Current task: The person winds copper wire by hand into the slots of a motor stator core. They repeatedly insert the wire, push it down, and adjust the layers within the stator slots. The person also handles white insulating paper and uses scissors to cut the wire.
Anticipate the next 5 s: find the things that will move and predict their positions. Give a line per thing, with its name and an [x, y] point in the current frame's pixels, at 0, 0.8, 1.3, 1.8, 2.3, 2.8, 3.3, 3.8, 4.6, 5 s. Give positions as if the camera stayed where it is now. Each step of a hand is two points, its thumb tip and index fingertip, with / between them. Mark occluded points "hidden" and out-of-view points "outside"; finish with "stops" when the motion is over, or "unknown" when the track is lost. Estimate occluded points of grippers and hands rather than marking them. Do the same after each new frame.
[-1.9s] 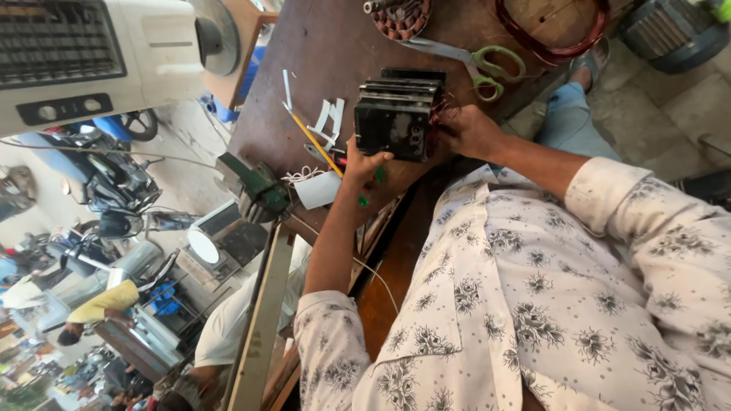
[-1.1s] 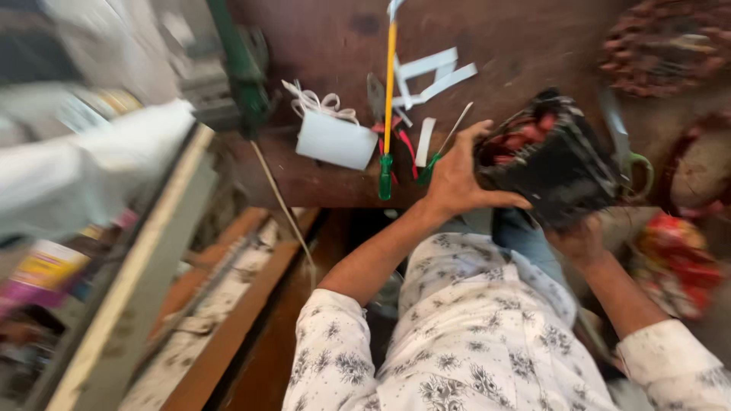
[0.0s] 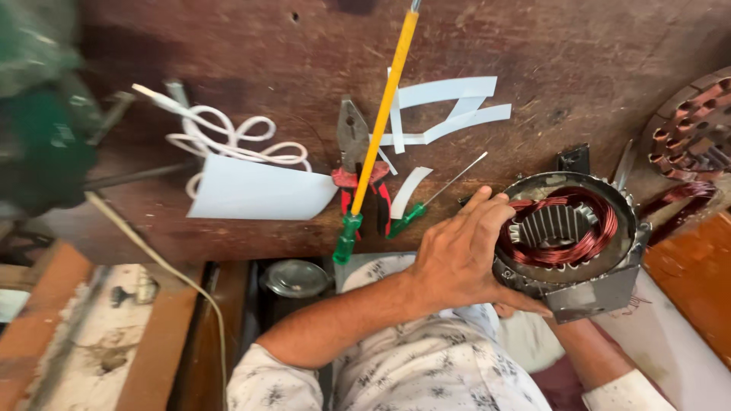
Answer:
black finned motor stator: [568, 242] [548, 221] [510, 184] [538, 197] [522, 196] [513, 156] [513, 147] [475, 154] [503, 168] [507, 182]
left hand: [536, 314]/[505, 203] [511, 285]/[508, 199] [485, 241]/[480, 166] [541, 182]/[525, 147] [523, 263]/[539, 230] [436, 192]/[457, 175] [458, 192]/[473, 185] [427, 179]/[430, 176] [453, 189]/[463, 157] [460, 200]/[450, 168]
right hand: [517, 253]/[524, 230] [493, 242]/[499, 222] [461, 215]/[469, 202] [572, 231]/[565, 179] [537, 108]/[528, 90] [468, 233]/[477, 210] [475, 192]/[469, 187] [458, 190]/[462, 192] [485, 194]/[536, 187] [497, 205]/[546, 204]

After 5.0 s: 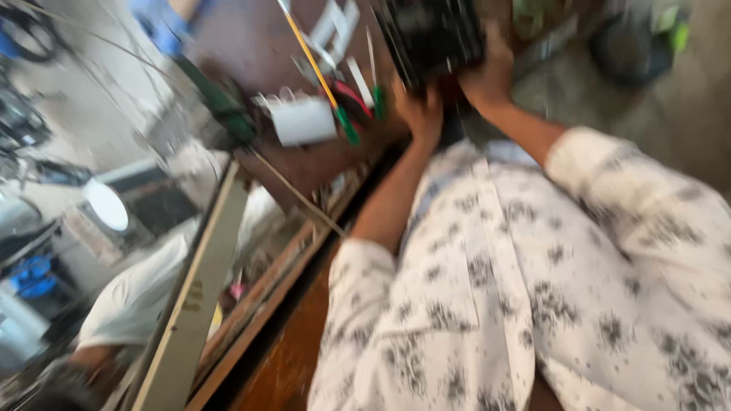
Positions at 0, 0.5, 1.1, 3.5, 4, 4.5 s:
black finned motor stator: [432, 34] [412, 58] [414, 30] [427, 42] outside outside
left hand: [433, 75]/[402, 59] [473, 27]/[462, 25] outside [441, 59]/[414, 65] [459, 94]/[405, 89] [483, 105]/[469, 87]

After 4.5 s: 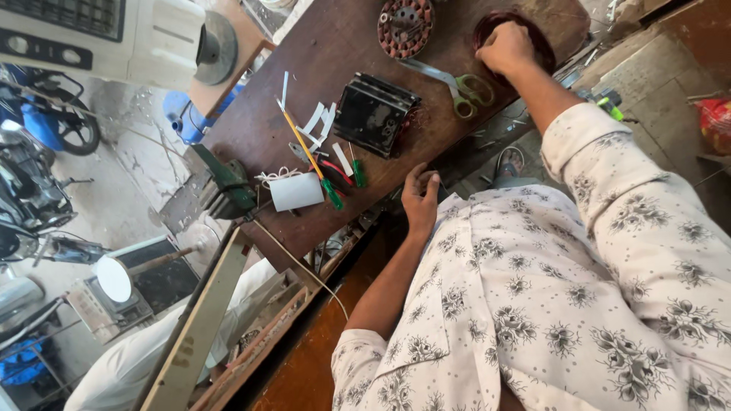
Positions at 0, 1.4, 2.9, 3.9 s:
copper wire coil: [514, 48] [508, 172] [496, 162] [428, 192]
left hand: [436, 175]/[425, 162] [469, 165]/[483, 171] [452, 164]/[468, 169] [391, 203]/[407, 210]
right hand: [469, 50]/[480, 42] [519, 150]/[507, 116] [529, 162]/[514, 159] [453, 175]/[450, 137]

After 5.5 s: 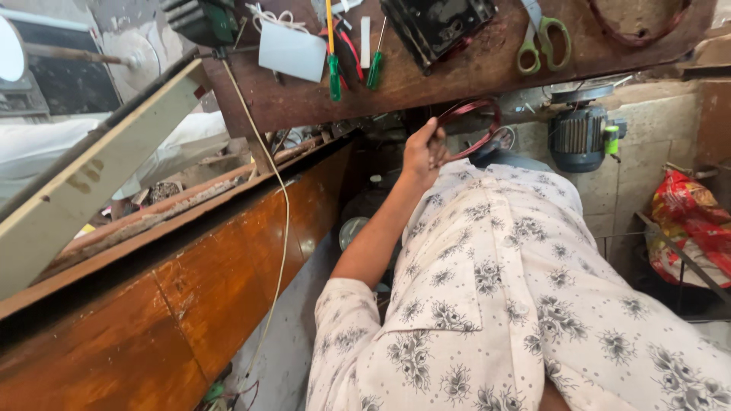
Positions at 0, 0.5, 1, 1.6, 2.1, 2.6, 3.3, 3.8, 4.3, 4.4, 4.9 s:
black finned motor stator: [440, 23] [440, 23] [440, 23] [440, 23] [440, 23] [440, 23] [440, 23] outside outside outside outside
copper wire coil: [466, 130] [451, 127] [422, 141] [432, 128] [432, 127] [433, 123] [434, 112] [504, 50] [494, 45] [477, 40] outside
left hand: [430, 118]/[439, 136] [408, 125]/[420, 141] [403, 131]/[411, 149] [389, 123]/[392, 142] [415, 170]/[399, 145] [403, 154]/[385, 151] [409, 48]/outside outside outside outside outside
right hand: [585, 31]/[595, 15] [460, 109]/[456, 95] [432, 145]/[412, 138] [466, 125]/[447, 106] [480, 112]/[473, 106] [479, 118]/[465, 99] [461, 113]/[446, 88] [506, 72]/[530, 45] [492, 63]/[501, 49] [479, 61]/[484, 43] [460, 41]/[452, 32]

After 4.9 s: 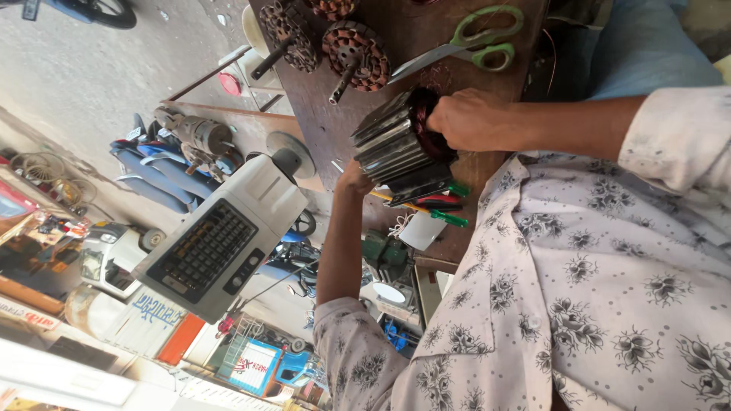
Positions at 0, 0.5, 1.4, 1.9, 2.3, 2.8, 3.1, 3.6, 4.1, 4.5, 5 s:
black finned motor stator: [402, 146] [407, 144] [405, 152] [404, 154] [400, 157] [390, 162] [388, 163] [392, 159] [400, 161] stops
copper wire coil: [427, 118] [426, 110] [429, 121] [428, 122] [430, 124] [423, 126] [423, 124] [420, 124] [418, 128] stops
left hand: [379, 150]/[387, 142] [375, 158]/[381, 146] [387, 172]/[383, 158] [378, 159]/[379, 149] [352, 159]/[368, 155] [351, 162]/[359, 159] [350, 167]/[354, 161] [369, 158]/[375, 154] [376, 164]/[381, 159] [384, 164]/[389, 161] [398, 162]/[396, 150]
right hand: [456, 132]/[448, 133] [447, 131]/[432, 123] [451, 134]/[442, 122] [448, 137]/[449, 129] [449, 142]/[442, 132] [443, 137]/[447, 138] [441, 129]/[447, 136] [436, 140]/[433, 128] [442, 135]/[443, 134] [449, 140]/[447, 134] [444, 144]/[448, 142]

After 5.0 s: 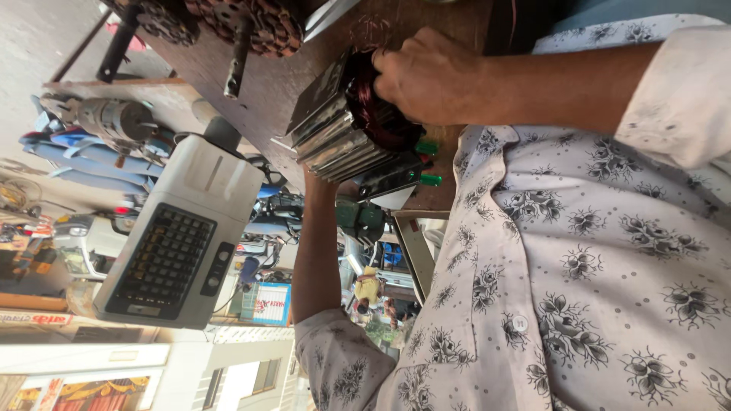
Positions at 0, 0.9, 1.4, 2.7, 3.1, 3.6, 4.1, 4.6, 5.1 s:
black finned motor stator: [354, 123] [355, 126] [349, 127] [340, 133] [359, 134] [359, 133] [359, 137] [367, 142] [368, 142]
copper wire coil: [368, 82] [373, 88] [368, 90] [361, 103] [365, 104] [368, 105] [363, 108] [371, 111] [374, 112]
left hand: [348, 125]/[342, 109] [342, 129]/[342, 117] [327, 153]/[310, 133] [300, 140]/[318, 126] [306, 153]/[327, 137] [316, 152]/[321, 136] [308, 152]/[325, 137] [314, 156]/[328, 141] [329, 148]/[336, 129]
right hand: [402, 93]/[406, 89] [406, 95]/[408, 92] [400, 108]/[388, 97] [389, 109]/[379, 97] [390, 112]/[395, 109] [400, 117]/[386, 104] [390, 112]/[394, 120] [398, 120]/[394, 116] [400, 116]/[401, 114]

